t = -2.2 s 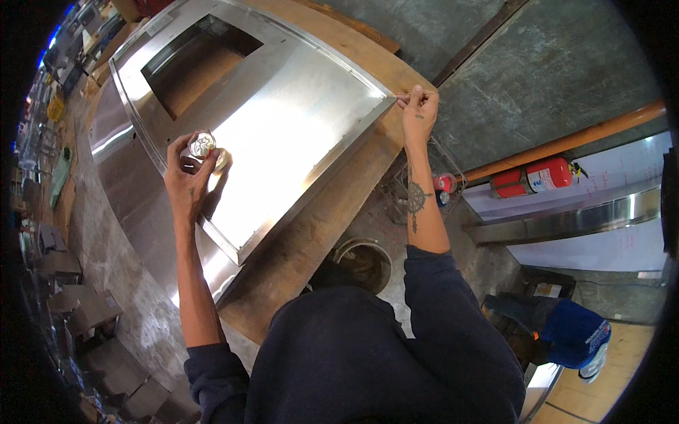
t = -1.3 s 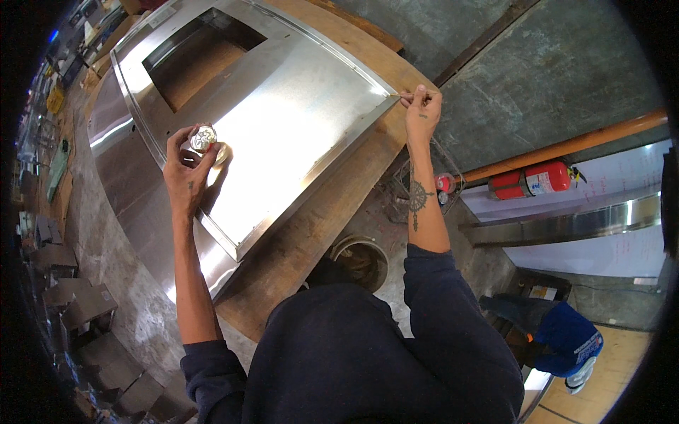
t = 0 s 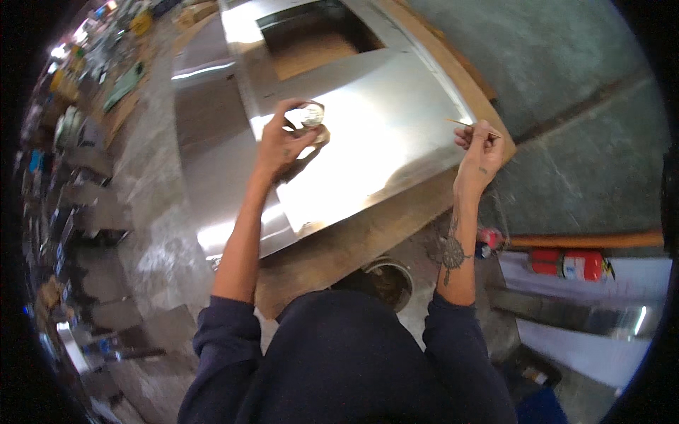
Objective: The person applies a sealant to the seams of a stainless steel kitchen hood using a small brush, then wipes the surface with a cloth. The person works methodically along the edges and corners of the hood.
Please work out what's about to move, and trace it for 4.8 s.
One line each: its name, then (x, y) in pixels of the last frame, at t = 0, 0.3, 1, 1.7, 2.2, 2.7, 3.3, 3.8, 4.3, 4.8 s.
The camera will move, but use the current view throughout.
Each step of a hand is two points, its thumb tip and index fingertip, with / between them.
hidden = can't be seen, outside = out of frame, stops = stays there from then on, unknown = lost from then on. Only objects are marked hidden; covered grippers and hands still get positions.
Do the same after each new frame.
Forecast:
small round jar of sealant: (308, 116) (315, 115) (319, 118) (305, 114) (307, 114) (306, 114) (311, 113) (276, 190) (229, 337) (189, 367)
small thin brush: (470, 127) (338, 109) (359, 105) (500, 156) (498, 154) (498, 154) (500, 160) (323, 200) (258, 274) (233, 304)
left hand: (320, 129)/(306, 103) (320, 134)/(307, 104) (329, 135)/(313, 106) (312, 128)/(300, 102) (314, 127)/(301, 101) (314, 128)/(301, 101) (327, 128)/(308, 98) (293, 207)/(262, 178) (241, 340)/(213, 330) (199, 372)/(180, 360)
right hand: (481, 121)/(473, 125) (329, 100)/(336, 102) (369, 94)/(369, 102) (515, 158)/(507, 157) (511, 158)/(505, 156) (511, 158)/(504, 156) (520, 164)/(512, 163) (337, 196)/(337, 189) (230, 328)/(238, 305) (235, 312)/(237, 302)

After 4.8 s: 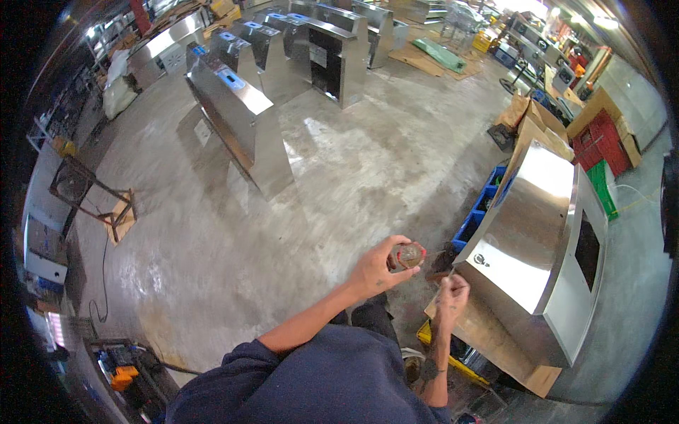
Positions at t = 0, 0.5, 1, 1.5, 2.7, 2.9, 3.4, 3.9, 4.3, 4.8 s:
small round jar of sealant: (408, 255) (417, 165) (453, 129) (475, 134) (445, 220) (445, 246) (446, 266) (440, 267) (435, 267) hidden
small thin brush: (450, 276) (418, 213) (452, 171) (476, 143) (439, 220) hidden hidden hidden hidden hidden
left hand: (417, 271)/(408, 241) (423, 180)/(414, 158) (455, 139)/(451, 126) (470, 137)/(479, 135) (438, 220)/(447, 225) (440, 246)/(449, 249) (441, 265)/(450, 270) (439, 271)/(446, 276) (437, 262)/(445, 266) (370, 244)/(370, 252)
right hand: (445, 280)/(451, 278) (413, 211)/(414, 212) (455, 171)/(450, 170) (462, 141)/(485, 146) (385, 176)/(379, 182) (394, 176)/(387, 181) (386, 173)/(378, 177) (386, 175)/(377, 180) (385, 180)/(375, 186) (365, 200)/(357, 206)

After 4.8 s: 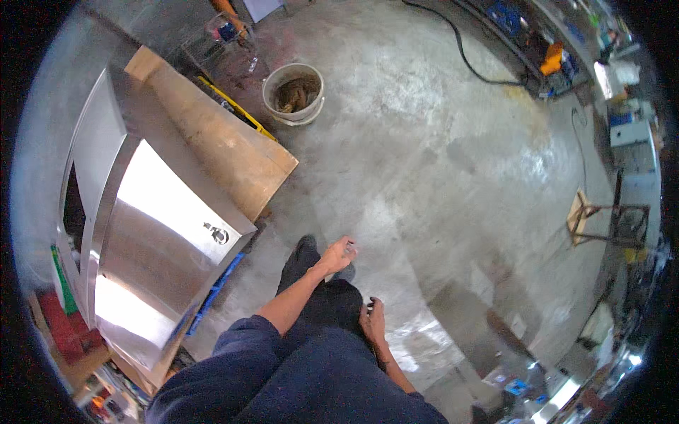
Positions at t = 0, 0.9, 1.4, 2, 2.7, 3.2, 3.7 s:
tan cloth: (296, 96) (296, 96) (296, 96) (305, 97) (280, 80) (287, 89) (288, 89)
left hand: (354, 253)/(352, 243) (360, 142)/(354, 151) (333, 96)/(337, 110) (267, 107)/(271, 111) (293, 86)/(281, 87) (283, 94)/(277, 86) (279, 96)/(274, 92)
right hand: (364, 306)/(372, 298) (411, 99)/(415, 98) (349, 69)/(348, 67) (295, 119)/(289, 112) (279, 70)/(278, 74) (292, 83)/(288, 91) (283, 78)/(284, 93)

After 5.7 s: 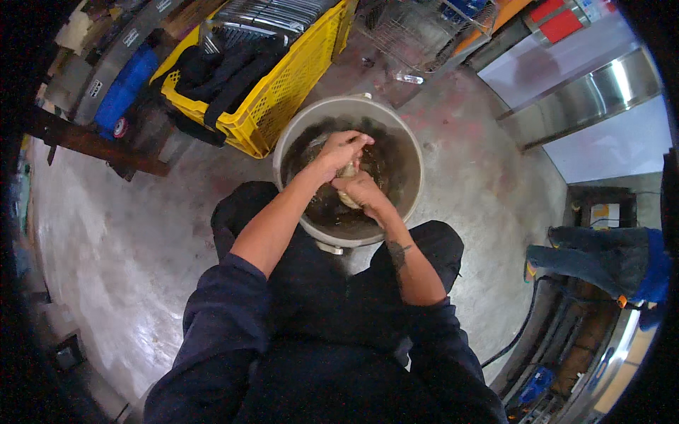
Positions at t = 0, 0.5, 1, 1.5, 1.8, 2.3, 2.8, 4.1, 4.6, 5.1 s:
tan cloth: (348, 182) (340, 165) (358, 179) (347, 178) (344, 167) (362, 162) (364, 180) (362, 167) (346, 178) (341, 179)
left hand: (369, 139)/(372, 140) (336, 134)/(339, 140) (374, 121)/(392, 126) (365, 130)/(371, 133) (347, 130)/(351, 130) (352, 119)/(352, 112) (354, 163)/(371, 151) (326, 167)/(364, 129) (334, 173)/(336, 167) (331, 185)/(329, 180)
right hand: (334, 181)/(338, 186) (335, 184)/(349, 173) (353, 167)/(340, 178) (332, 176)/(334, 182) (338, 177)/(343, 174) (348, 168)/(348, 173) (342, 178)/(353, 191) (347, 167)/(350, 171) (336, 187)/(343, 189) (345, 181)/(351, 170)

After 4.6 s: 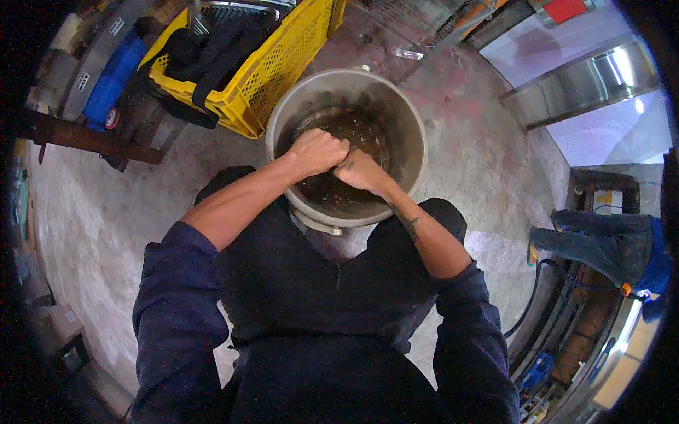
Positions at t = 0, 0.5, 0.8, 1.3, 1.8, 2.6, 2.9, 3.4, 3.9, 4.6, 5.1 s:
tan cloth: (343, 159) (337, 161) (348, 161) (366, 161) (357, 147) (342, 126) (368, 130) (365, 118) (374, 117) stops
left hand: (330, 154)/(332, 148) (327, 167)/(325, 162) (338, 156)/(348, 145) (358, 146)/(374, 133) (338, 162)/(337, 155) (321, 125)/(326, 103) (336, 126)/(336, 101) (330, 119)/(331, 90) (336, 118)/(337, 92) stops
right hand: (332, 169)/(339, 171) (342, 162)/(347, 150) (348, 156)/(354, 146) (359, 154)/(367, 157) (342, 160)/(350, 146) (348, 158)/(360, 126) (332, 154)/(343, 126) (340, 155)/(346, 147) (357, 168)/(354, 142) (355, 146)/(355, 123) (360, 131)/(364, 108)

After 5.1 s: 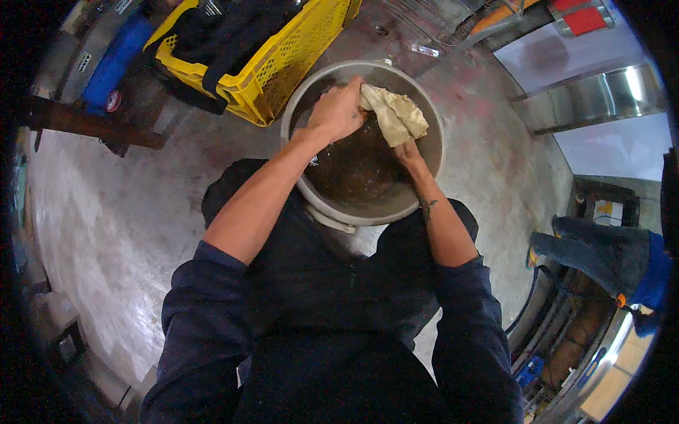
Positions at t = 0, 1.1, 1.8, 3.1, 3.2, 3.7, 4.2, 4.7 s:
tan cloth: (396, 114) (400, 114) (400, 137) hidden hidden hidden hidden hidden
small grey-white rag: hidden hidden hidden (514, 359) (550, 393) hidden hidden hidden
left hand: (355, 111)/(360, 88) (361, 111)/(363, 90) (371, 134)/(373, 101) unknown
right hand: (378, 126)/(383, 102) (370, 133)/(377, 103) (389, 139)/(390, 134) (563, 325)/(544, 308) unknown

